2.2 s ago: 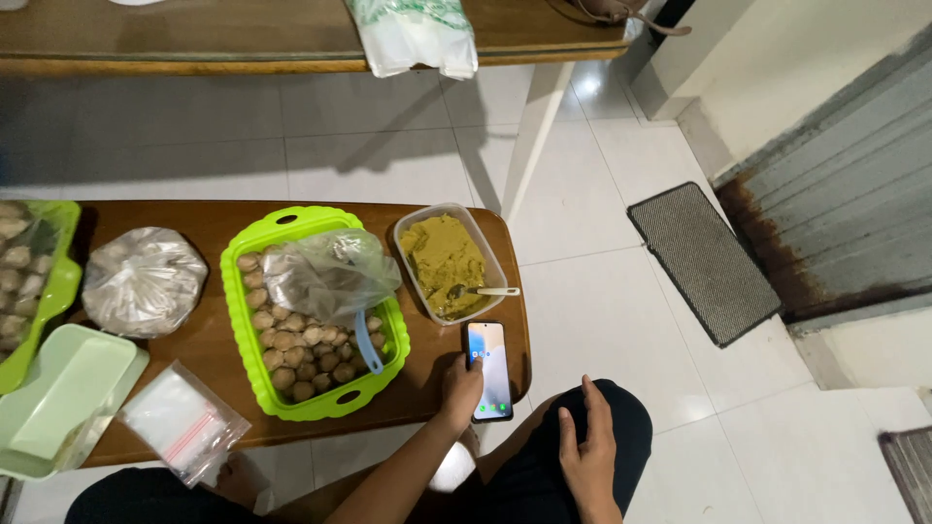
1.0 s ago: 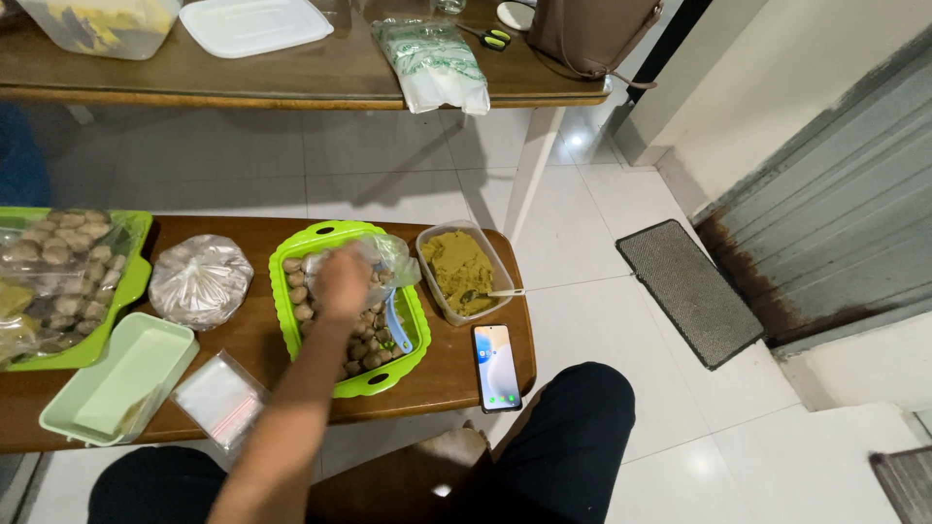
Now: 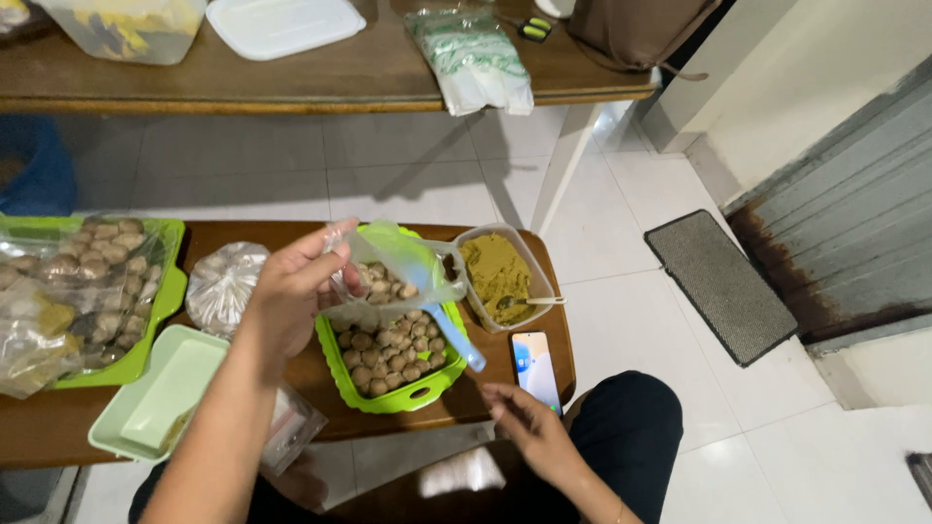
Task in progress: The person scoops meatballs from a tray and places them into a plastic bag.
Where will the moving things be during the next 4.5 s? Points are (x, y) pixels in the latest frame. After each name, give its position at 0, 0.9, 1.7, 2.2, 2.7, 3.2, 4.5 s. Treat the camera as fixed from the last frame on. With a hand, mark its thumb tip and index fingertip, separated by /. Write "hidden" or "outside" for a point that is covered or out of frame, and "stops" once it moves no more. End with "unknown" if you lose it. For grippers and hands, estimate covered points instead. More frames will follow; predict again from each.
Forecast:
clear plastic bag: (386, 277) (378, 400) (393, 336) (396, 332) (388, 302) (363, 280) (303, 262)
left hand: (346, 251)/(355, 223) (358, 330)/(393, 324) (370, 335)/(347, 315) (355, 310)/(352, 308) (332, 266)/(335, 265) (331, 290)/(297, 280) (342, 254)/(356, 256)
right hand: (493, 411)/(482, 389) (407, 334)/(385, 348) (383, 307)/(372, 305) (434, 293)/(419, 286) (420, 241)/(416, 238) (396, 216)/(388, 215) (373, 302)/(379, 273)

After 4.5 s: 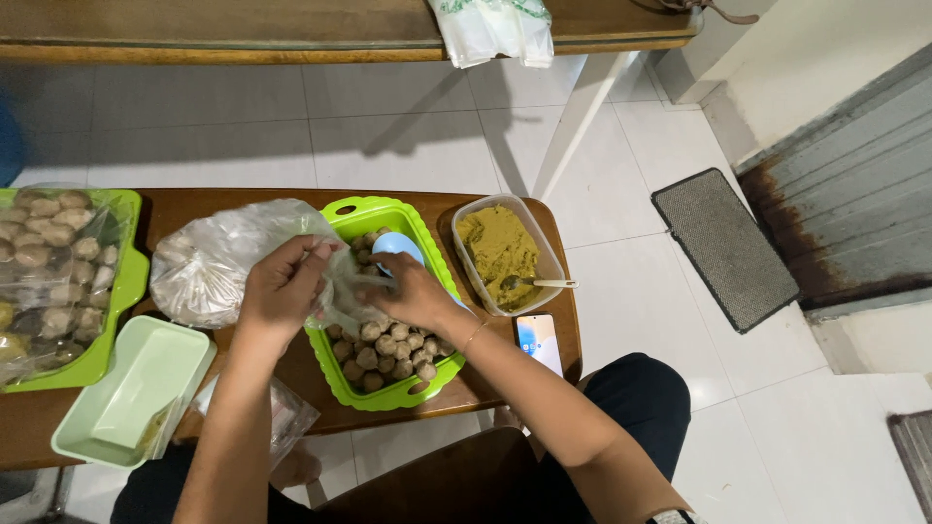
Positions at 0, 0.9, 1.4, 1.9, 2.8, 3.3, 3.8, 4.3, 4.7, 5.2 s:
clear plastic bag: (277, 255) (259, 436) (337, 461) (318, 477) (329, 459) (326, 457) (316, 451) (327, 497) (332, 519) (365, 498)
light blue plastic spoon: (402, 255) (412, 266) (407, 232) (406, 245) (417, 263) (413, 275) (386, 367) (387, 458) (398, 475) (382, 483)
left hand: (322, 248)/(339, 249) (220, 392)/(254, 376) (260, 450)/(291, 422) (261, 468)/(290, 439) (254, 457)/(280, 423) (255, 450)/(277, 417) (254, 442)/(268, 407) (263, 478)/(278, 437) (274, 488)/(289, 447) (333, 483)/(346, 451)
right hand: (362, 293)/(369, 257) (452, 311)/(463, 290) (463, 274)/(434, 243) (457, 285)/(431, 256) (442, 287)/(436, 277) (453, 306)/(443, 292) (460, 387)/(431, 369) (467, 465)/(434, 446) (479, 482)/(447, 463) (443, 503)/(404, 486)

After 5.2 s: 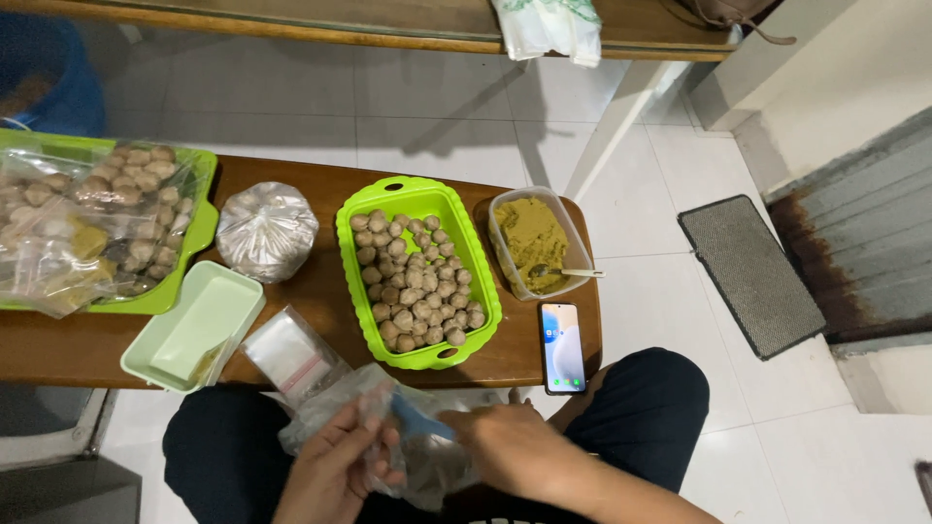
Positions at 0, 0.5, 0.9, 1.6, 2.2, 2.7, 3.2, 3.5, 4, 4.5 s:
clear plastic bag: (400, 437) (343, 338) (357, 332) (336, 356) (334, 349) (332, 348) (330, 353) (347, 346) (333, 337) (337, 335)
light blue plastic spoon: (418, 422) (371, 321) (460, 223) (445, 229) (446, 234) (407, 284) (377, 324) (371, 325) (413, 264) (433, 220)
left hand: (374, 417)/(385, 394) (285, 329)/(278, 317) (297, 320)/(307, 295) (295, 324)/(303, 293) (300, 323)/(302, 286) (300, 308)/(317, 294) (287, 310)/(292, 295) (318, 309)/(328, 296) (283, 319)/(293, 294) (288, 321)/(301, 295)
right hand: (473, 445)/(438, 427) (457, 349)/(429, 335) (500, 263)/(493, 238) (467, 254)/(466, 244) (475, 256)/(476, 251) (473, 300)/(454, 290) (439, 330)/(425, 326) (428, 346)/(432, 355) (476, 291)/(461, 273) (482, 257)/(460, 225)

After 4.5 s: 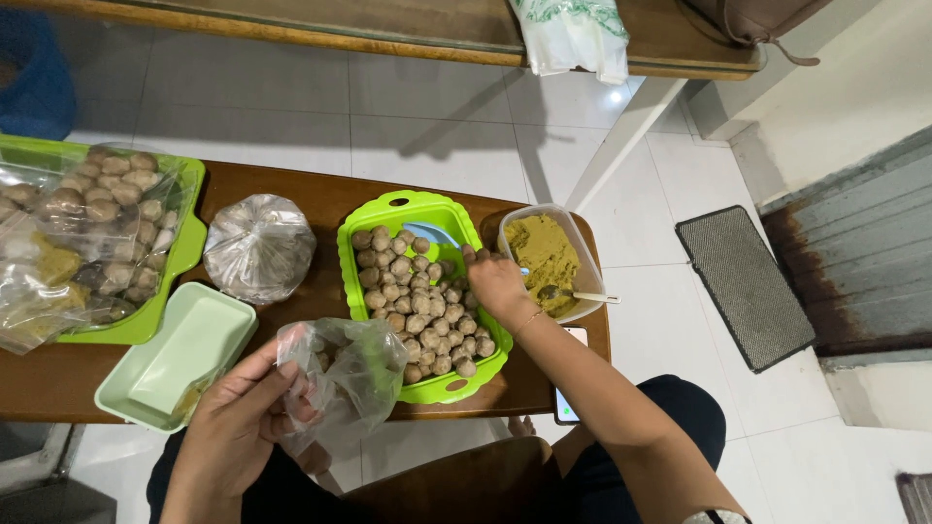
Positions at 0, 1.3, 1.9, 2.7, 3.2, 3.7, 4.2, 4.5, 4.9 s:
light blue plastic spoon: (440, 239) (451, 266) (430, 316) (374, 364) (446, 274) (443, 278) (454, 229) (455, 249) (447, 266)
left hand: (289, 365)/(302, 332) (291, 369)/(304, 332) (293, 366)/(303, 334) (315, 362)/(323, 330) (276, 370)/(284, 331) (282, 368)/(290, 327) (280, 375)/(289, 333) stops
right hand: (491, 280)/(468, 245) (482, 293)/(478, 282) (488, 337)/(468, 324) (445, 391)/(433, 392) (522, 313)/(502, 299) (497, 304)/(477, 281) (497, 270)/(487, 244) (492, 289)/(484, 262) (469, 296)/(467, 281)

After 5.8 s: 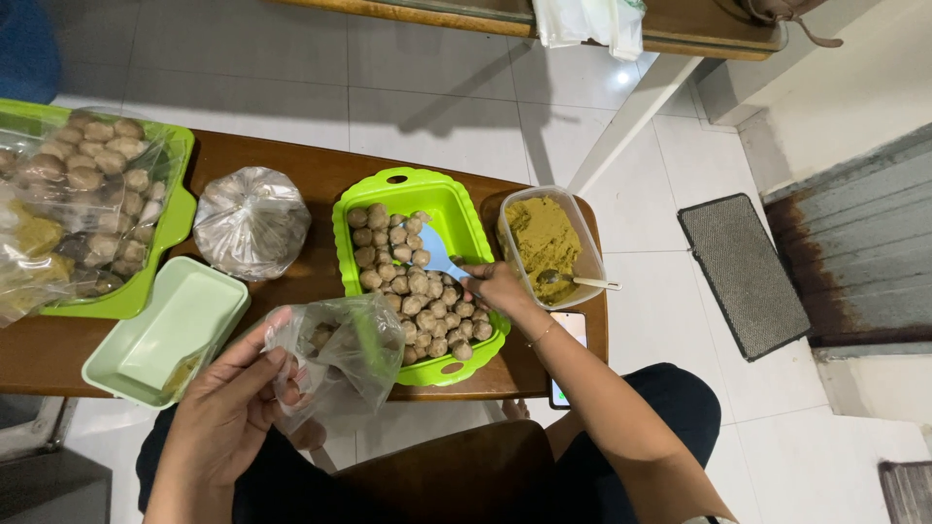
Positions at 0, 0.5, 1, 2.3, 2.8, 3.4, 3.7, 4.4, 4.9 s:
light blue plastic spoon: (438, 253) (448, 253) (438, 280) (435, 276) (398, 217) (440, 212) (430, 212) (448, 209) (447, 237)
right hand: (460, 282)/(461, 269) (476, 282)/(472, 271) (488, 310)/(472, 298) (517, 306)/(486, 288) (473, 257)/(420, 215) (499, 250)/(465, 216) (489, 264)/(453, 216) (494, 249)/(473, 216) (494, 276)/(471, 249)

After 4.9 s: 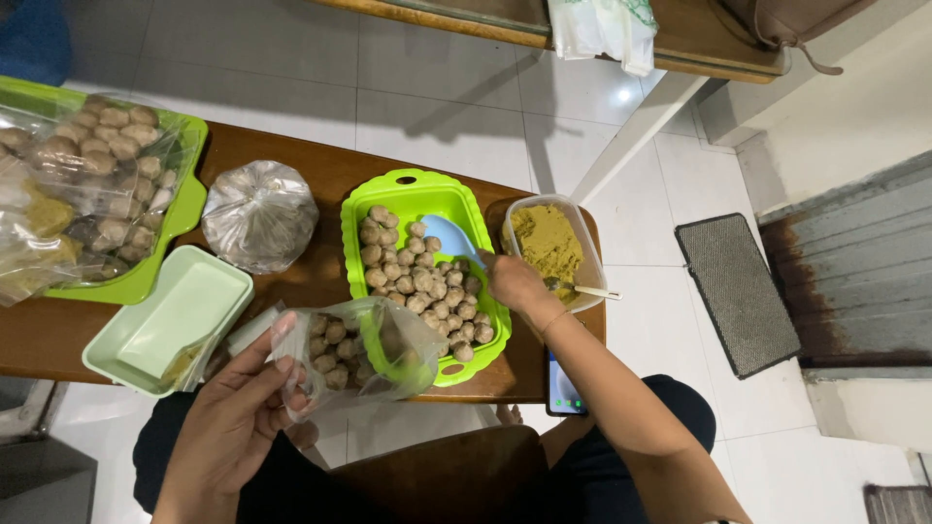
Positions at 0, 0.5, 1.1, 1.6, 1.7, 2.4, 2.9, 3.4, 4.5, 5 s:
light blue plastic spoon: (453, 240) (438, 256) (447, 254) (439, 259) (436, 265) (387, 324) (450, 244) (438, 255) (476, 257) (466, 299)
left hand: (285, 363)/(289, 320) (281, 365)/(288, 321) (282, 365)/(287, 320) (285, 361)/(291, 318) (287, 359)/(292, 315) (294, 351)/(295, 309) (297, 350)/(306, 310) (294, 359)/(300, 317) (287, 362)/(288, 307) (284, 361)/(284, 305)
right hand: (497, 281)/(476, 254) (464, 285)/(460, 268) (470, 283)/(466, 266) (475, 291)/(460, 268) (482, 298)/(461, 275) (464, 359)/(423, 331) (497, 272)/(480, 256) (472, 274)/(465, 262) (529, 301)/(515, 274) (517, 339)/(484, 305)

